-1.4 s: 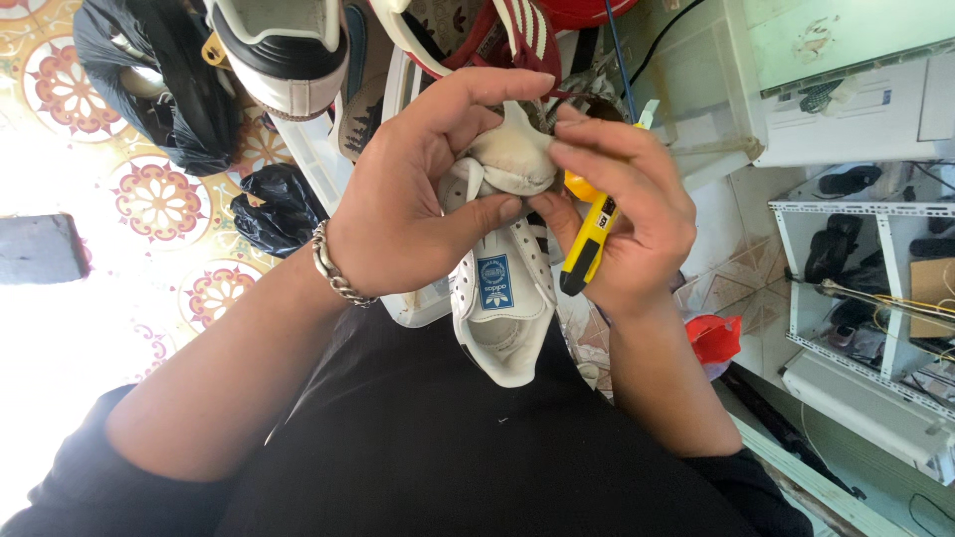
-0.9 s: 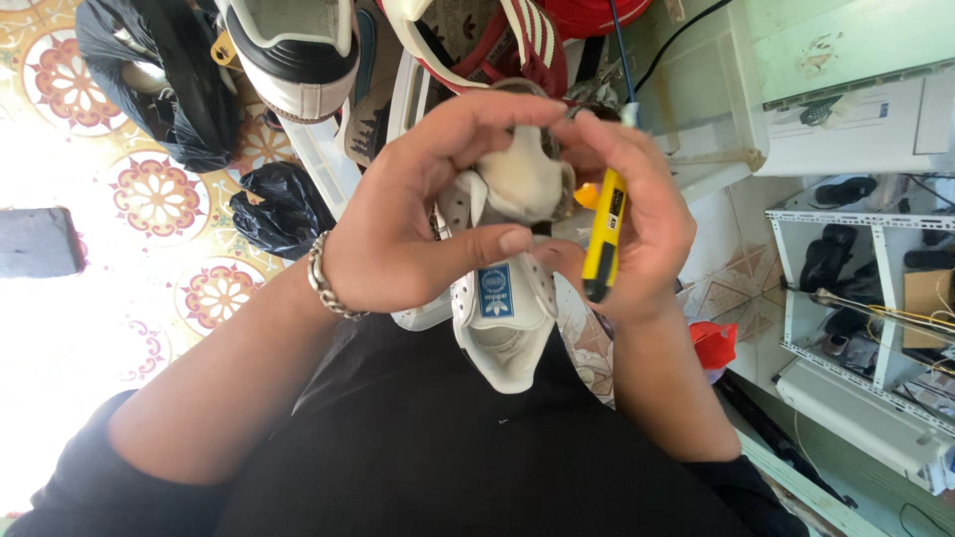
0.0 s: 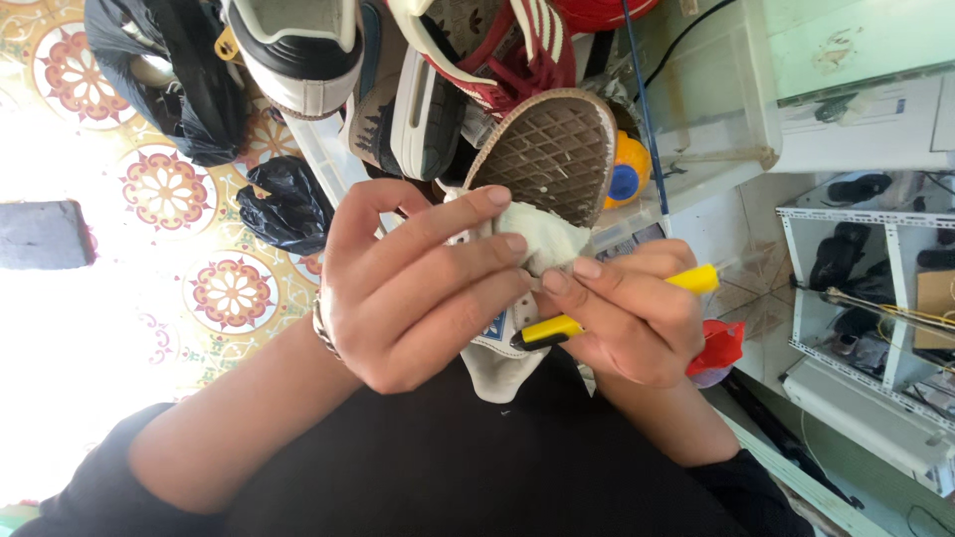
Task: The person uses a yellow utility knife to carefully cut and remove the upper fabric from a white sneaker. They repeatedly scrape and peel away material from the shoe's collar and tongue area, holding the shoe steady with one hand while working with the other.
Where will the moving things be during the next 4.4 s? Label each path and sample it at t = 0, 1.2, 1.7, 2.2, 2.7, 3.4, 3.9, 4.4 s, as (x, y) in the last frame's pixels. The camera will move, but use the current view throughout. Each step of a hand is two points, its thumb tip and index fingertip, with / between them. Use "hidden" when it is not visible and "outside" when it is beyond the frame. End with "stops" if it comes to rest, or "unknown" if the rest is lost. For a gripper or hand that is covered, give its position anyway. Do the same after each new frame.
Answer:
yellow utility knife: (615, 306) (684, 199) (414, 152) (440, 173) (497, 172) (556, 215) (612, 240) (593, 236)
white sneaker with black stripes and loose sole: (525, 254) (505, 222) stops
left hand: (514, 273)/(512, 272) (581, 241)/(579, 222) (394, 131)/(481, 144) (457, 152)/(522, 199) (510, 225)/(566, 127) (495, 201)/(475, 94) (459, 155)/(439, 129) (428, 130)/(440, 160)
right hand: (553, 257)/(554, 269) (709, 233)/(662, 163) (561, 201)/(524, 156) (566, 239)/(551, 205) (533, 221)/(502, 245) (558, 255)/(536, 217) (595, 260)/(604, 217) (598, 261)/(614, 216)

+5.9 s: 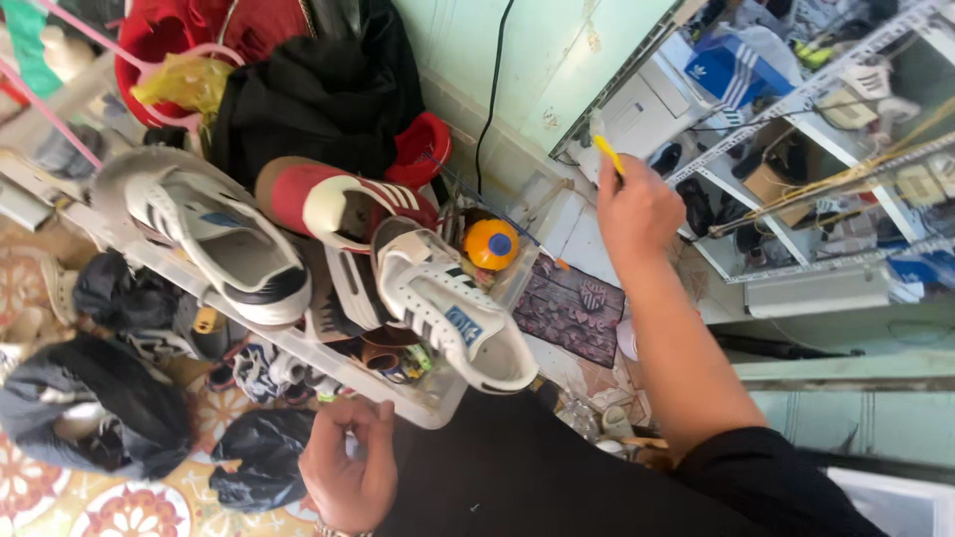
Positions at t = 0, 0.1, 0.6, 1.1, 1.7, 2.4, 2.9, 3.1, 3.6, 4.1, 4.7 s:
yellow utility knife: (613, 158) (631, 164) (605, 162) (615, 167) (555, 215) (561, 209) (580, 204) (611, 206) (512, 222) (510, 225) (518, 229)
left hand: (380, 406)/(375, 424) (356, 420)/(348, 455) (354, 457)/(346, 483) (394, 462)/(376, 488) (369, 442)/(357, 466) (414, 276)/(402, 269) (413, 274)/(413, 261) (416, 293)/(428, 271) (384, 249)/(386, 293) (390, 225)/(374, 288) (460, 287)/(397, 212)
right hand: (608, 160)/(620, 166) (624, 163)/(632, 173) (603, 158)/(611, 193) (607, 160)/(611, 192) (560, 235)/(539, 216) (571, 221)/(546, 209) (595, 235)/(579, 201) (597, 261)/(605, 202) (487, 268)/(508, 235) (469, 256)/(484, 252) (484, 256)/(514, 237)

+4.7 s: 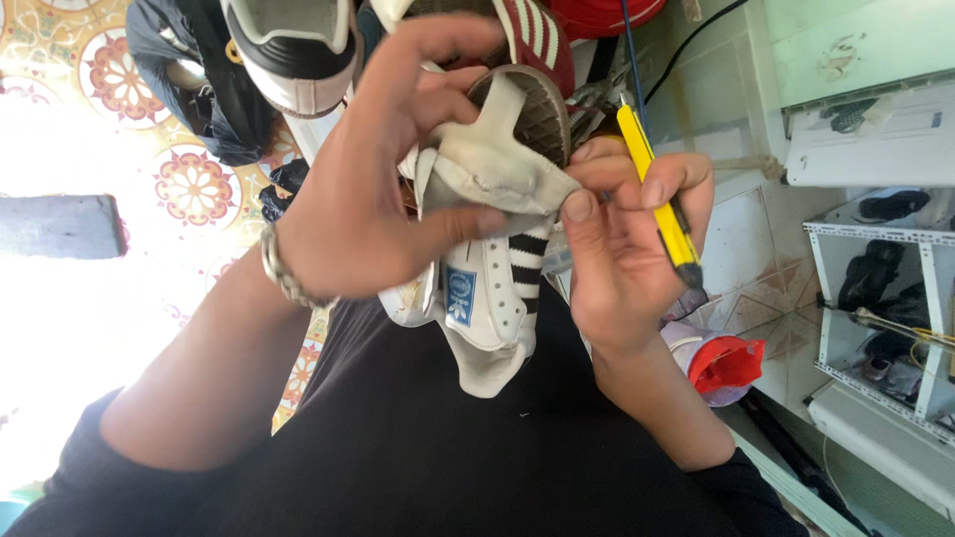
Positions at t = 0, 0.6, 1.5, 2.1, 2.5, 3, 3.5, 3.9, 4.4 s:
yellow utility knife: (657, 194) (644, 214) (730, 268) (718, 261) (716, 262) (693, 252) (733, 242) stops
white sneaker with black stripes and loose sole: (492, 243) (490, 262) (538, 271) (539, 275) (537, 272) (519, 269) (529, 263) stops
left hand: (515, 218)/(492, 43) (507, 179)/(461, 222) (572, 174)/(518, 226) (577, 176)/(512, 228) (574, 176)/(507, 225) (555, 165)/(512, 217) (559, 160)/(503, 214) (558, 158)/(518, 219) (566, 157)/(525, 218)
right hand: (578, 199)/(642, 202) (551, 216)/(582, 234) (679, 274)/(704, 238) (645, 256)/(683, 231) (629, 258)/(673, 234) (603, 237)/(636, 224) (630, 239)/(682, 218) (612, 229)/(656, 216) (613, 232)/(662, 213)

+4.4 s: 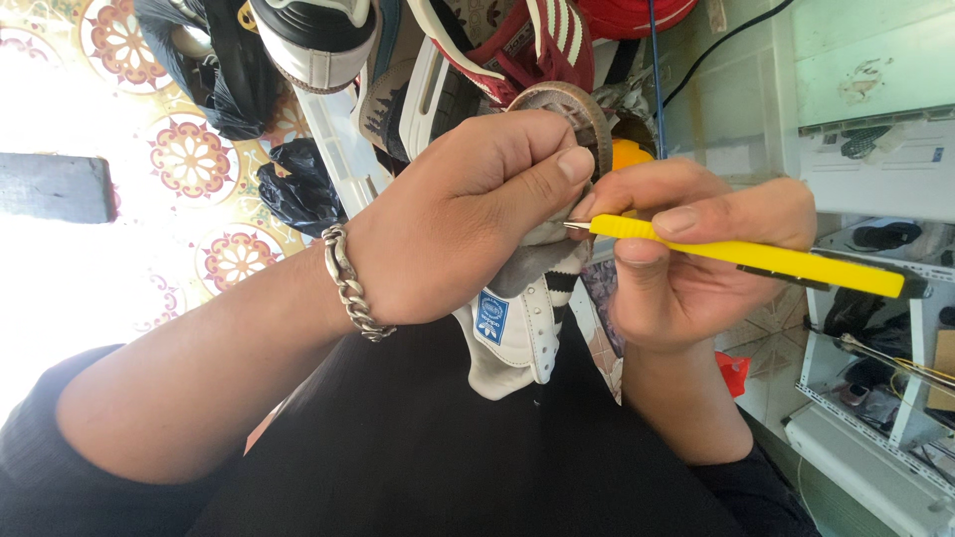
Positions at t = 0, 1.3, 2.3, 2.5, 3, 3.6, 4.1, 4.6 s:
yellow utility knife: (751, 255) (734, 256) (778, 284) (758, 290) (725, 311) (748, 247) (672, 262) (702, 283)
white sneaker with black stripes and loose sole: (537, 260) (530, 258) (546, 275) (543, 277) (534, 280) (513, 228) (529, 235) (576, 208)
left hand: (588, 152)/(539, 212) (577, 149)/(523, 210) (589, 170)/(525, 226) (587, 172)/(527, 227) (577, 182)/(528, 238) (547, 239)/(523, 230) (412, 269)/(427, 328) (606, 350)/(548, 263)
right hand: (633, 233)/(683, 218) (627, 230)/(677, 221) (660, 277)/(725, 255) (644, 275)/(701, 256) (615, 286)/(656, 265) (721, 229)/(719, 222) (598, 196)/(648, 115) (637, 166)/(650, 155)

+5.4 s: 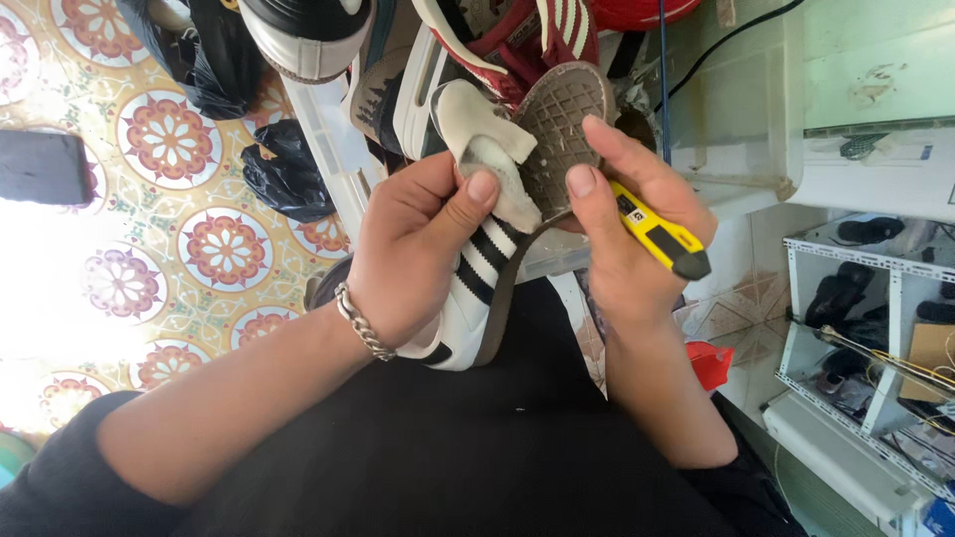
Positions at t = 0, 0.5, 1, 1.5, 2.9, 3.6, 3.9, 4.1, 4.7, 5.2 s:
yellow utility knife: (648, 224) (635, 252) (652, 260) (685, 268) (705, 278) (687, 285) (674, 293) (695, 292) (670, 299) (706, 246)
white sneaker with black stripes and loose sole: (500, 231) (500, 226) (501, 237) (528, 229) (534, 220) (540, 224) stops
left hand: (490, 176)/(463, 224) (496, 212)/(481, 230) (496, 231)/(511, 230) (527, 211)/(505, 225) (533, 219)/(513, 241) (534, 238)/(524, 248) (533, 239)/(518, 252) (535, 238)/(522, 258) (532, 241)/(518, 260) (531, 231)/(519, 245)
right hand: (581, 169)/(603, 129) (574, 194)/(595, 154) (591, 213)/(622, 176) (614, 273)/(674, 234) (607, 238)/(640, 239) (605, 225)/(643, 241) (582, 232)/(620, 248) (589, 233)/(627, 249) (577, 234)/(615, 250) (674, 254)/(678, 217)

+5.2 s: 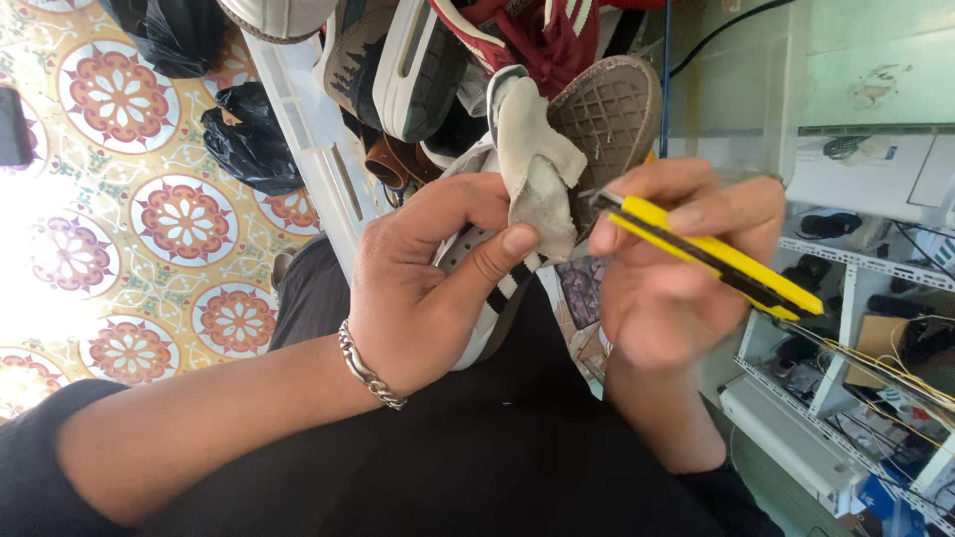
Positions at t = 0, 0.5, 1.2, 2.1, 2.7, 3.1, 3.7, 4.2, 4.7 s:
yellow utility knife: (713, 257) (703, 255) (664, 315) (674, 318) (715, 267) (680, 230) (727, 262) (735, 310) (709, 317)
white sneaker with black stripes and loose sole: (534, 221) (537, 216) (536, 217) (542, 217) (541, 218) (515, 222) (528, 218) (551, 222) (542, 228)
left hand: (524, 228)/(509, 243) (525, 224)/(508, 226) (536, 225)/(512, 236) (541, 232)/(518, 256) (541, 204)/(515, 219) (589, 134)/(519, 171) (523, 204)/(515, 216) (531, 255)/(519, 274) (521, 256)/(509, 277)
right hand: (681, 265)/(683, 222) (706, 247)/(682, 223) (583, 231)/(623, 253) (586, 240)/(620, 265) (655, 210)/(688, 209) (662, 186)/(653, 182) (627, 194)/(676, 201) (625, 238)/(672, 248) (583, 242)/(629, 257)

